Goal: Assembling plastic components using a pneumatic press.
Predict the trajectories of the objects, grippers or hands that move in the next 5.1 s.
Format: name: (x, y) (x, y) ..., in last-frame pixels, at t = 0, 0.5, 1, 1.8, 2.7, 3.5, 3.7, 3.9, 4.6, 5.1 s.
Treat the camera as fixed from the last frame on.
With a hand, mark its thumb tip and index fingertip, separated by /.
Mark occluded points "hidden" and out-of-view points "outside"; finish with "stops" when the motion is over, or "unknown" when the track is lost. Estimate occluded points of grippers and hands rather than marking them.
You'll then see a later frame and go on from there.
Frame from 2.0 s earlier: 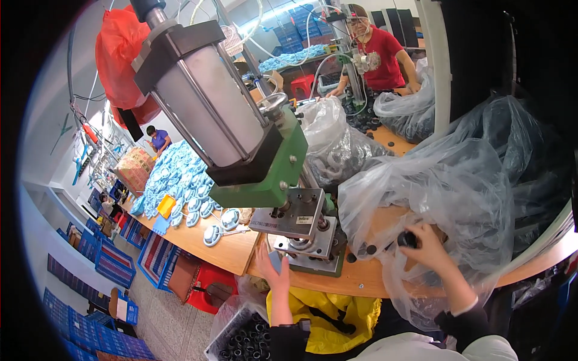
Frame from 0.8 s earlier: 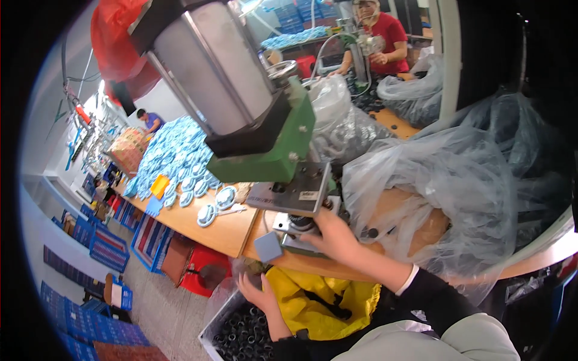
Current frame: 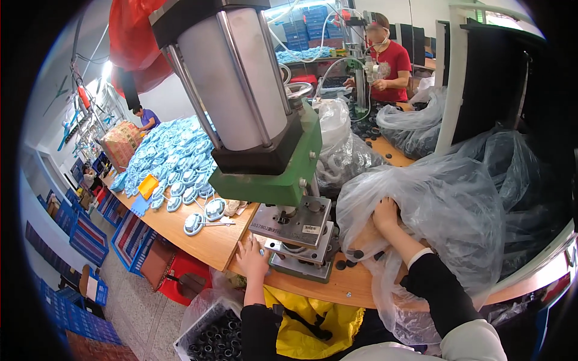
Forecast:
black plastic ring cap: hidden (390, 240) (411, 253) (360, 264) (295, 241) stops
black plastic ring cap: hidden hidden hidden hidden hidden (390, 219) (385, 238) (395, 246) (393, 260) (360, 268)
left hand: (267, 249)/(253, 238) (269, 250)/(255, 238) (267, 249)/(254, 237) (310, 232)/(293, 224) (259, 246)/(243, 232) (262, 247)/(249, 232) (263, 248)/(251, 230) (267, 246)/(252, 230) (273, 249)/(256, 231) (301, 235)/(291, 229)
right hand: (377, 211)/(378, 206) (386, 249)/(391, 243) (402, 270)/(409, 246) (351, 287)/(357, 254) (333, 264)/(348, 233) (390, 227)/(394, 220) (384, 250)/(393, 241) (392, 260)/(402, 250) (387, 274)/(397, 244) (356, 284)/(364, 255)

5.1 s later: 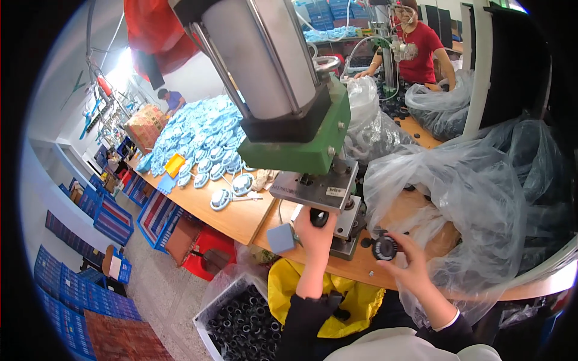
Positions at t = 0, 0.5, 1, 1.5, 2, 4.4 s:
black plastic ring cap: (385, 247) (319, 217) stops
left hand: (329, 211)/(319, 204) (256, 316)/(237, 323) (311, 221)/(301, 212) (296, 236)/(291, 231) (303, 221)/(297, 212) outside
right hand: (380, 264)/(390, 234) (312, 222)/(318, 206) (382, 250)/(395, 221) (410, 233)/(409, 223) (328, 261)/(325, 252) unknown

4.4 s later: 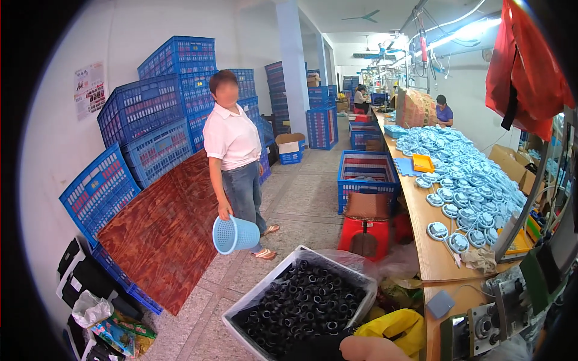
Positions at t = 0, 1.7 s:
left hand: outside (476, 333)/(479, 313)

